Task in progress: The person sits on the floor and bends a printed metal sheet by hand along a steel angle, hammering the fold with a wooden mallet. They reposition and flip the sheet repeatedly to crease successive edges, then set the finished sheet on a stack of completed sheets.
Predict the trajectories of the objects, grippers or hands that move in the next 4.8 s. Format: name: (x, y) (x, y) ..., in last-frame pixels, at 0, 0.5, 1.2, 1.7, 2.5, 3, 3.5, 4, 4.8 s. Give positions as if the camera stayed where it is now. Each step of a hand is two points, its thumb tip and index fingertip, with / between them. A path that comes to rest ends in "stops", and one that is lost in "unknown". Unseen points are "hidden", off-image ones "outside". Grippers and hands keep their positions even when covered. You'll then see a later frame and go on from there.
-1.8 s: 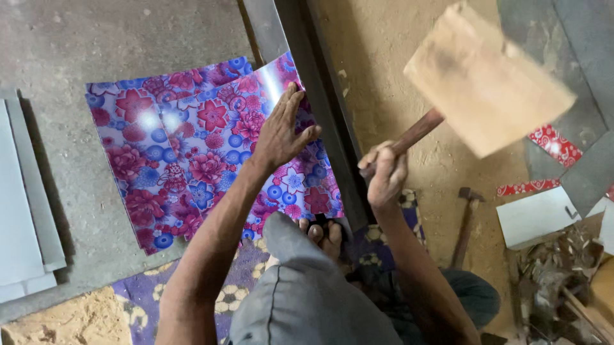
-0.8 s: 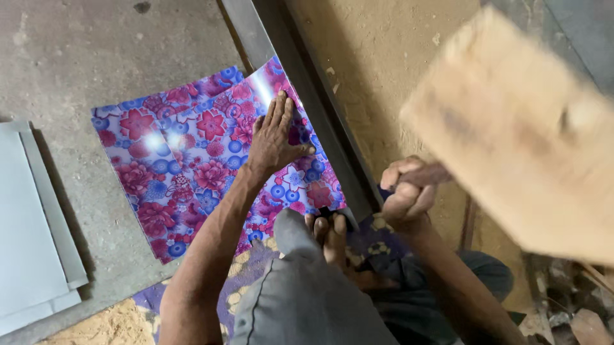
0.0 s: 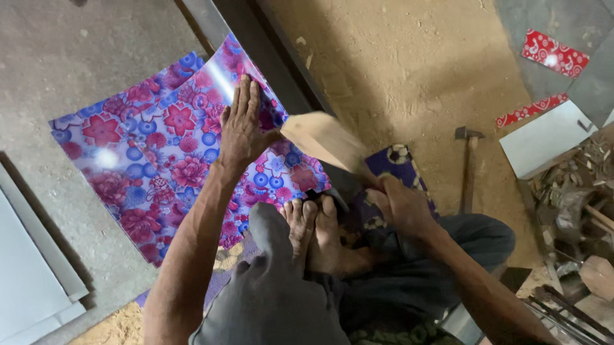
wooden mallet: (331, 146) (448, 156) (412, 54) (475, 32) (339, 133) (475, 132) (502, 131) (383, 139) (362, 148)
purple floral printed metal sheet: (223, 144) (223, 143) (228, 139) (228, 137) (230, 135) (228, 138) (234, 139) (237, 143) (233, 139)
left hand: (287, 136)/(250, 80) (289, 138)/(252, 82) (296, 141)/(260, 81) (297, 141)/(260, 81) (293, 142)/(258, 81) (296, 145)/(259, 86) (328, 185)/(295, 129) (326, 184)/(293, 130) (320, 175)/(290, 121)
right hand: (377, 198)/(385, 192) (431, 208)/(423, 208) (394, 147)/(385, 151) (399, 122)/(385, 123) (392, 191)/(387, 184) (430, 203)/(420, 201) (464, 203)/(447, 206) (414, 204)/(407, 212) (393, 205)/(399, 205)

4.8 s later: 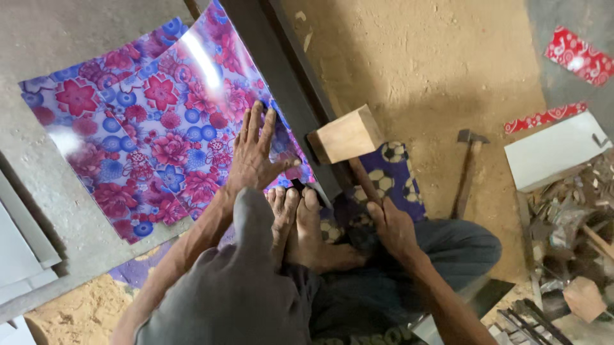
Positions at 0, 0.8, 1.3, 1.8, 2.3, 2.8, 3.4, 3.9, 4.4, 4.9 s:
wooden mallet: (347, 141) (274, 21) (450, 62) (342, 124) (382, 118) (521, 90) (499, 21) (297, 24) outside (323, 106)
left hand: (298, 166)/(271, 106) (275, 124)/(233, 50) (274, 127)/(235, 57) (276, 127)/(234, 52) (278, 131)/(238, 57) (279, 130)/(239, 56) (279, 129)/(239, 56) (276, 129)/(238, 55) (278, 126)/(240, 55) (283, 140)/(285, 111)
right hand: (372, 204)/(379, 205) (324, 97)/(325, 104) (378, 152)/(366, 158) (379, 188)/(373, 198) (382, 184)/(370, 198) (421, 161)/(394, 164) (405, 119)/(377, 126) (319, 94)/(323, 120) (376, 77)/(353, 91) (336, 172)/(334, 182)

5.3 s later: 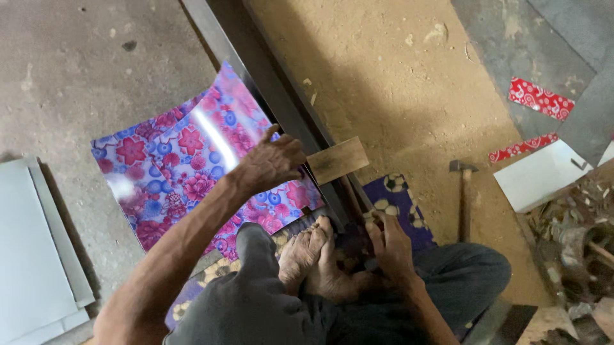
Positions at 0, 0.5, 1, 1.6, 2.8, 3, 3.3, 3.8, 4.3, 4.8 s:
wooden mallet: (340, 165) (339, 156) (339, 156) (339, 156) (344, 172) (357, 169) (348, 173) (490, 307) (455, 253) (355, 187)
purple floral printed metal sheet: (225, 163) (125, 86) (222, 152) (232, 157) (221, 162) stops
left hand: (301, 179)/(298, 165) outside (140, 154)/(148, 160) (174, 167)/(163, 177) (301, 172)/(300, 155) stops
right hand: (371, 224)/(375, 212) (325, 198)/(337, 168) (319, 169)/(322, 170) (320, 180)/(319, 176) (358, 227)/(361, 229) (379, 225)/(378, 235) (374, 225)/(374, 239) (389, 243)/(394, 241) (400, 250)/(404, 250) (385, 240)/(394, 233)

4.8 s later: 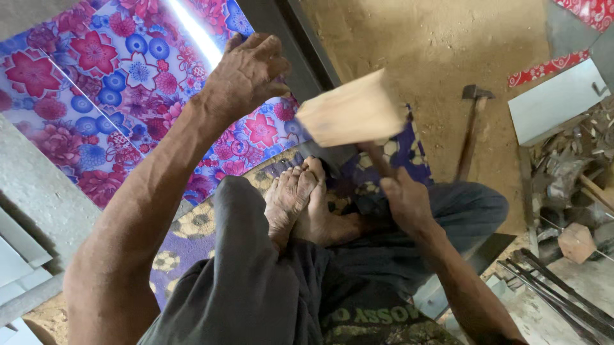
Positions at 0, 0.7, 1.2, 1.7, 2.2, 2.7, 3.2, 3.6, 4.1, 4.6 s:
wooden mallet: (353, 117) (475, 80) (483, 90) (339, 113) (348, 122) (348, 115) (476, 106) outside outside outside
purple floral printed metal sheet: (175, 86) (184, 78) (194, 81) (192, 78) (230, 51) (237, 6) (197, 86) (201, 87) (207, 96) (201, 90)
left hand: (287, 98)/(283, 75) (292, 108)/(287, 71) (293, 105)/(287, 65) (290, 100)/(288, 69) (289, 107)/(286, 74) (296, 90)/(296, 65) (297, 114)/(293, 81) outside outside outside
right hand: (387, 184)/(396, 174) (441, 159)/(424, 171) (442, 162)/(415, 173) (374, 181)/(375, 182) (370, 183)/(360, 187) (382, 189)/(372, 179) (388, 148)/(384, 134) (355, 88)/(356, 102) (356, 45)/(342, 66) (334, 37)/(329, 62)

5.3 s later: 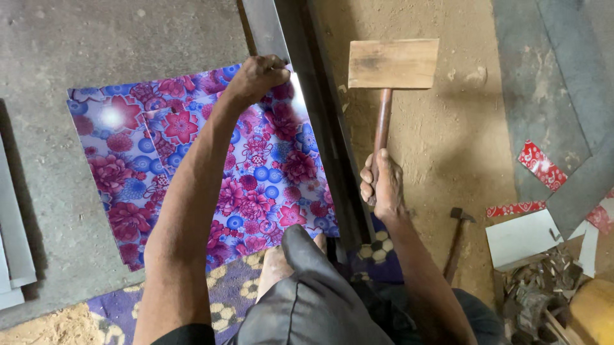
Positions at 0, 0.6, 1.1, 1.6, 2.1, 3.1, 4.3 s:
wooden mallet: (391, 73) (369, 71) (395, 54) (492, 65) (467, 57) (495, 97) (564, 252)
right hand: (386, 150)/(370, 165) (375, 155)/(362, 167) (392, 149)/(386, 158) (427, 163)/(413, 165) (415, 152)/(398, 160) (435, 147)/(407, 151) (439, 260)/(431, 246)

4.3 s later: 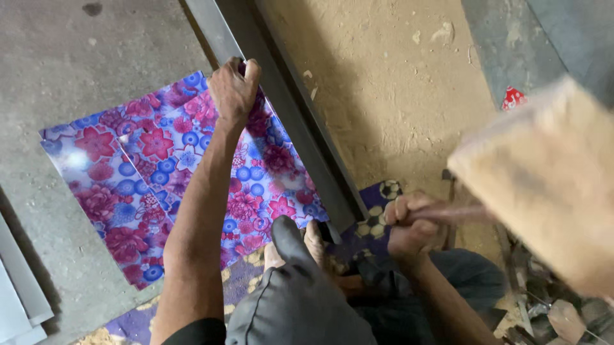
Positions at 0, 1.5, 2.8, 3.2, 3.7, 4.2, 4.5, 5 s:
wooden mallet: (542, 187) (353, 156) (484, 69) (503, 141) (358, 151) (556, 194) (386, 165) (540, 185)
purple floral printed metal sheet: (223, 168) (235, 172) (223, 165) stops
left hand: (252, 62)/(242, 72) (281, 127)/(253, 88) (292, 161)/(261, 100) (300, 177)/(268, 117) (309, 191)/(277, 135) (316, 201)/(283, 145) (316, 200)/(284, 143) (312, 198)/(283, 139)
right hand: (429, 219)/(420, 207) (335, 190)/(335, 191) (406, 158)/(386, 161) (411, 190)/(394, 187) (387, 214)/(380, 222) (476, 226)/(454, 231) (377, 233)/(382, 236) (413, 209)/(415, 218)

